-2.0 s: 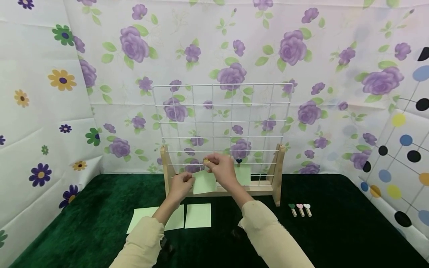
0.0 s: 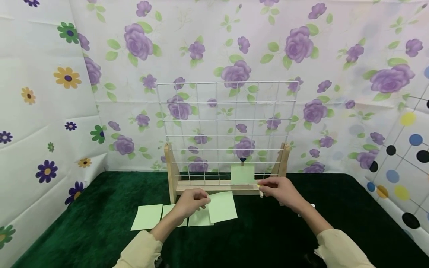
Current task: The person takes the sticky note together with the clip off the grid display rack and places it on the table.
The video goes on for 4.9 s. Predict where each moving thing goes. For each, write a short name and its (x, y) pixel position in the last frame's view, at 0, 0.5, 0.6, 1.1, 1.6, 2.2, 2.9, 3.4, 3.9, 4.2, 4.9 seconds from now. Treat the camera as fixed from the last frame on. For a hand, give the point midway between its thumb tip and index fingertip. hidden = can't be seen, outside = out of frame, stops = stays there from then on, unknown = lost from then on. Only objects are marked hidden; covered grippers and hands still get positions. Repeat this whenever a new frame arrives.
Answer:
light green sticky note: (223, 207) (229, 213) stops
yellow heart clip: (260, 189) (281, 199) (286, 199) (311, 200) (320, 207) stops
left hand: (208, 197) (216, 201) (217, 201) (216, 201) (216, 200) (214, 195) (208, 189) (211, 180) (222, 174) (227, 173) (228, 170)
right hand: (255, 184) (275, 191) (279, 192) (303, 193) (313, 199) (313, 202) (316, 195) (295, 190) (273, 177) (258, 168) (243, 158)

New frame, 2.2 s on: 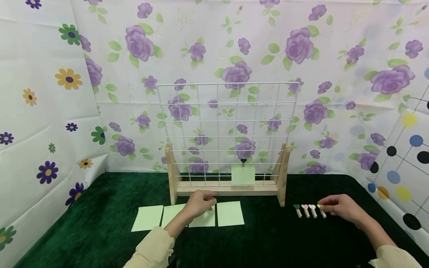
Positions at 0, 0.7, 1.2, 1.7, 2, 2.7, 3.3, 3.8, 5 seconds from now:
left hand: (214, 196) (208, 190) (212, 180) (223, 175) (228, 174) (229, 171) stops
right hand: (314, 203) (317, 196) (296, 191) (274, 178) (259, 169) (243, 159) (241, 156) stops

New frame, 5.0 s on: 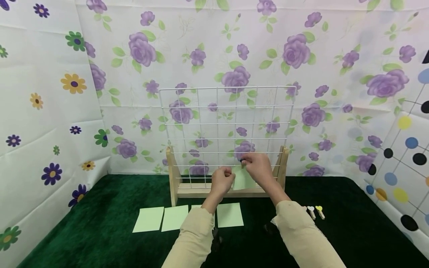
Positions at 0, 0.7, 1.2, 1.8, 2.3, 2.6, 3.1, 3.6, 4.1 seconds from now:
light green sticky note: (243, 179) (241, 182) (239, 188) (237, 197) (241, 203) (247, 206) (255, 211) stops
dark blue heart clip: (243, 163) (242, 162) (241, 166) (250, 173) (262, 188) (272, 193) (297, 197) (319, 201) (327, 207)
left hand: (231, 172) (229, 176) (227, 179) (223, 187) (227, 194) (232, 197) (240, 201) stops
right hand: (239, 159) (238, 158) (238, 163) (245, 169) (258, 183) (267, 187) (290, 191) (312, 196) (320, 202)

